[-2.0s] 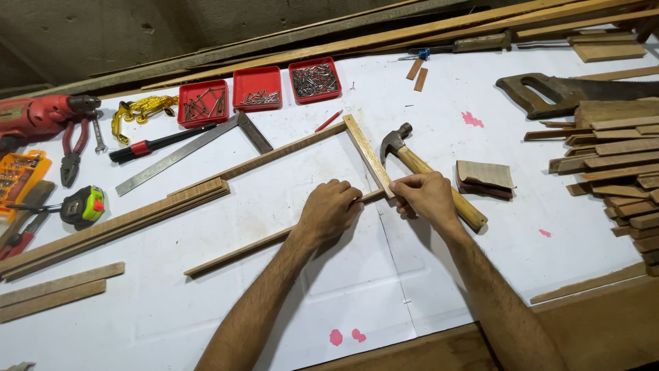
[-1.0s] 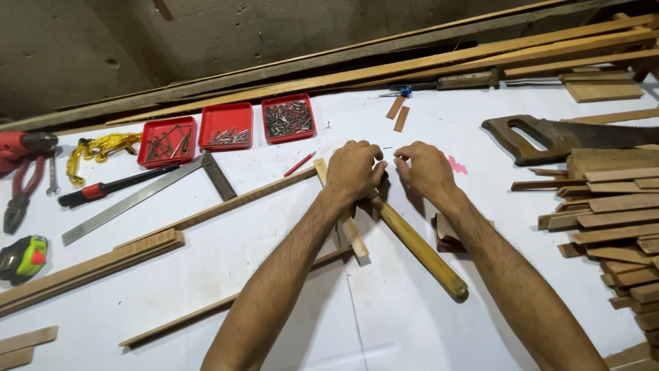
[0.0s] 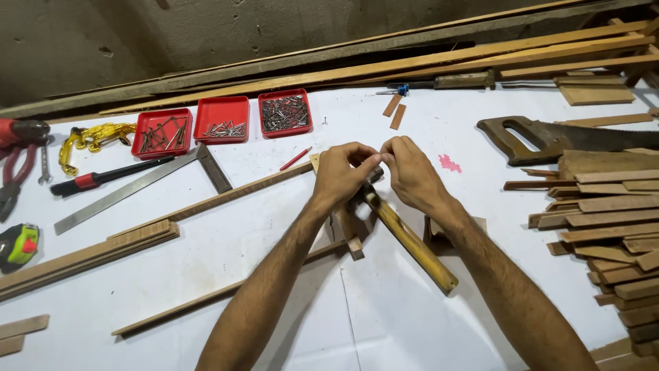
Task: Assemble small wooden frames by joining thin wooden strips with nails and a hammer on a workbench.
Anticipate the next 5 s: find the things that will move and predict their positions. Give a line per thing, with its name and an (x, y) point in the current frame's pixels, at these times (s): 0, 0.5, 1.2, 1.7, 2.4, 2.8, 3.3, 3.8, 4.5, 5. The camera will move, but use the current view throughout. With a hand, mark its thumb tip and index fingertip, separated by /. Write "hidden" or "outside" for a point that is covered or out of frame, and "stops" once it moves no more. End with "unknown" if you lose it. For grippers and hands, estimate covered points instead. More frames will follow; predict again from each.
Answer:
U-shaped frame of thin wooden strips: (342, 212) (342, 212) (329, 212) (327, 210) (326, 209) (326, 210) (326, 208) (326, 209) (324, 207) (321, 204)
small steel nail: (380, 155) hidden hidden hidden hidden hidden hidden hidden (347, 244) (349, 243)
left hand: (380, 158)/(375, 156) (335, 216)/(330, 214) (327, 241)/(325, 240) (332, 247)/(327, 244) (335, 250)/(330, 247) (335, 250)/(331, 247) (336, 250)/(331, 247) (334, 249)/(331, 247) (343, 242)/(342, 240) (345, 241)/(344, 239)
right hand: (382, 155)/(386, 157) (362, 229)/(364, 224) (350, 245)/(350, 247) stops

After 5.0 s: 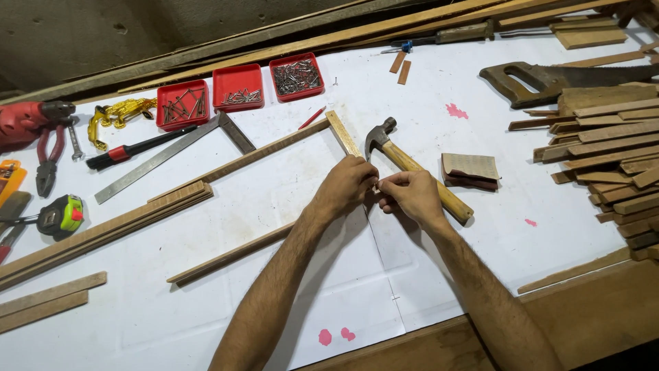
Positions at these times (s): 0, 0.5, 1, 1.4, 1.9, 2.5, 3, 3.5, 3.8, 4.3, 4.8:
claw hammer with wooden handle: (415, 168) (415, 168) (415, 168) (411, 166) (440, 166) (430, 196) (431, 209) (407, 203) (405, 201) (411, 198) (431, 227)
left hand: (375, 179)/(374, 178) (376, 181)/(376, 180) (378, 185)/(378, 178) (376, 190)/(378, 180) (377, 190)/(377, 180) (379, 191)/(379, 181) (374, 189)/(377, 182) (364, 184)/(378, 170) (360, 190)/(374, 176) (364, 193)/(379, 173) (369, 192)/(372, 167)
right hand: (382, 182)/(381, 185) (382, 182)/(381, 185) (385, 182)/(382, 186) (391, 163)/(399, 146) (424, 158)/(422, 162) (415, 188)/(420, 197) (401, 183)/(410, 187) (381, 182)/(389, 172) (383, 181)/(392, 169) (387, 181)/(393, 173) (405, 205)/(405, 202)

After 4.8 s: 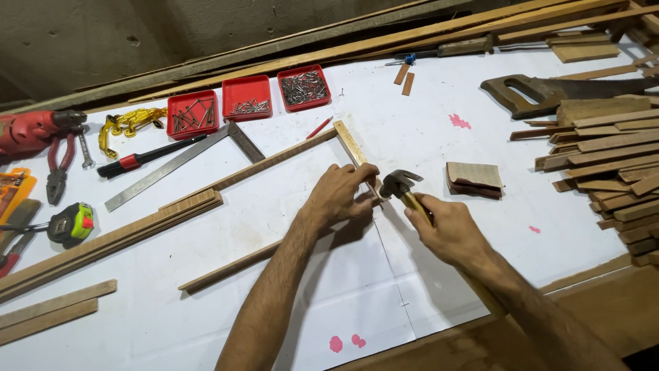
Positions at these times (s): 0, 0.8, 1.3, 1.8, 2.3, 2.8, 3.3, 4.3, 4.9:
claw hammer with wooden handle: (437, 233) (436, 230) (435, 226) (434, 224) (432, 228) (437, 216) (424, 183) (420, 173) (420, 173)
U-shaped frame of thin wooden strips: (358, 159) (358, 159) (361, 159) (360, 158) (359, 158) (361, 157) (362, 161) (384, 167) (433, 195)
left hand: (374, 199)/(376, 175) (373, 202)/(373, 175) (375, 202)/(375, 177) (378, 203)/(373, 175) (379, 203)/(374, 176) (369, 198)/(371, 171) (367, 177)/(355, 171) (392, 182)/(380, 171) (434, 213)/(421, 198)
right hand: (409, 212)/(410, 209) (407, 206)/(411, 208) (407, 205)/(409, 211) (407, 200)/(410, 202) (407, 207)/(409, 213) (410, 193)/(412, 186) (405, 172)/(413, 157) (399, 191)/(402, 183) (440, 223)/(445, 222)

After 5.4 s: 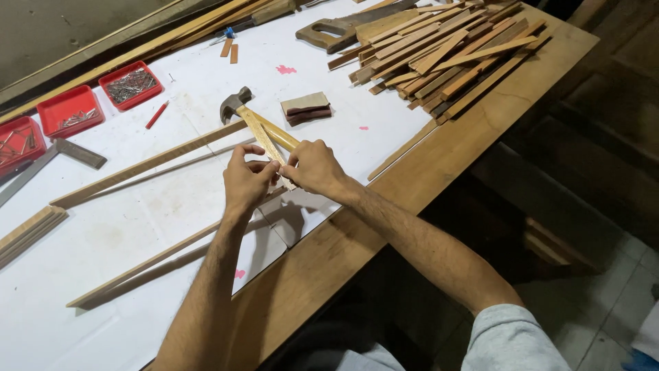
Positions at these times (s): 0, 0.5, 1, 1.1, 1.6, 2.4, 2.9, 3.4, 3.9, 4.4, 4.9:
claw hammer with wooden handle: (276, 135) (276, 135) (276, 135) (276, 135) (276, 135) (276, 135) (276, 135) (276, 135) (257, 146) (244, 138) (244, 138)
U-shaped frame of thin wooden strips: (266, 144) (282, 145) (291, 143) (290, 143) (255, 140) (199, 130) (169, 151) (155, 148) (160, 146) (159, 142) (140, 136)
left hand: (276, 162)/(261, 154) (291, 159)/(276, 152) (300, 157)/(287, 150) (299, 156)/(286, 150) (266, 152)/(254, 147) (118, 169)/(107, 174) (93, 202)/(83, 206) (199, 190)/(184, 188) (202, 183)/(197, 185) (120, 180)/(96, 171) (101, 208)/(90, 213)
right hand: (280, 169)/(291, 173) (293, 166)/(303, 166) (304, 165)/(312, 165) (304, 164)/(311, 164) (275, 156)/(278, 156) (227, 139)/(230, 138) (196, 150)/(200, 150) (226, 149)/(238, 129) (236, 144)/(255, 144) (185, 175)/(202, 160) (191, 158)/(193, 145)

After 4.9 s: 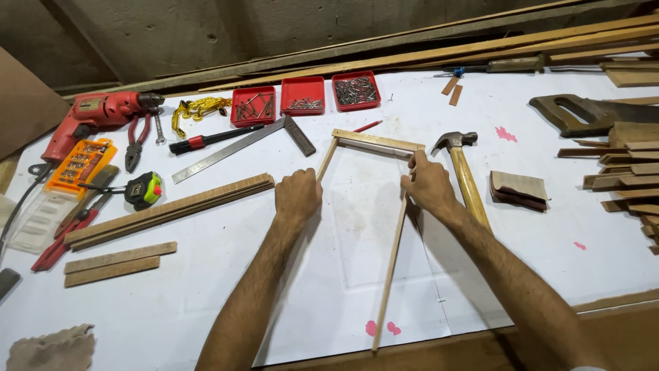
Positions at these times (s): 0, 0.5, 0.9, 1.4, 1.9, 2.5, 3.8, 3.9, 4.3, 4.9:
claw hammer with wooden handle: (465, 180) (465, 180) (465, 180) (465, 180) (465, 180) (462, 193) (433, 161) (434, 160) (440, 156) (374, 158)
U-shaped frame of thin wooden strips: (378, 140) (371, 134) (369, 136) (368, 135) (368, 136) (366, 136) stops
left hand: (318, 184)/(309, 183) (328, 195)/(317, 190) (328, 199)/(319, 196) (325, 197)/(320, 196) (324, 196)/(321, 196) (378, 182)/(368, 159) (386, 154)/(391, 129) (386, 154)/(390, 129) (387, 153)/(389, 129) (341, 154)/(316, 127)
right hand: (404, 178)/(412, 167) (400, 188)/(416, 183) (408, 189)/(418, 183) (406, 187)/(415, 189) (406, 187)/(414, 190) (431, 170)/(448, 155) (419, 136)/(420, 142) (421, 134)/(421, 140) (426, 129)/(424, 134) (353, 137)/(351, 129)

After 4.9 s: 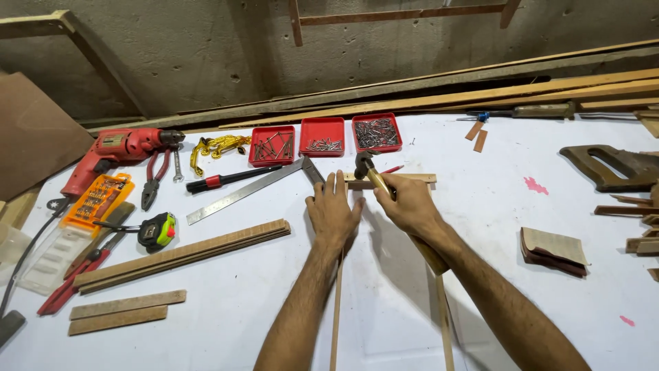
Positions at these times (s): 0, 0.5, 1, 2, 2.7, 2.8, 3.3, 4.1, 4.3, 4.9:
claw hammer with wooden handle: (399, 211) (386, 207) (384, 208) (472, 225) (486, 243) (480, 242) stops
left hand: (363, 202)/(337, 173) (345, 204)/(339, 192) (346, 204)/(339, 192) (413, 223)/(397, 211) (384, 234)/(369, 224) (366, 232)/(349, 218) (342, 228)/(330, 218) (347, 221)/(333, 211) (351, 223)/(333, 211) (374, 266)/(361, 254)
right hand: (377, 189)/(375, 180) (363, 183)/(365, 180) (363, 185)/(367, 185) (453, 208)/(462, 184) (464, 226)/(471, 211) (439, 231)/(453, 232) (421, 233)/(431, 236) (420, 231)/(433, 235) (417, 228)/(432, 231) (417, 266)/(427, 253)

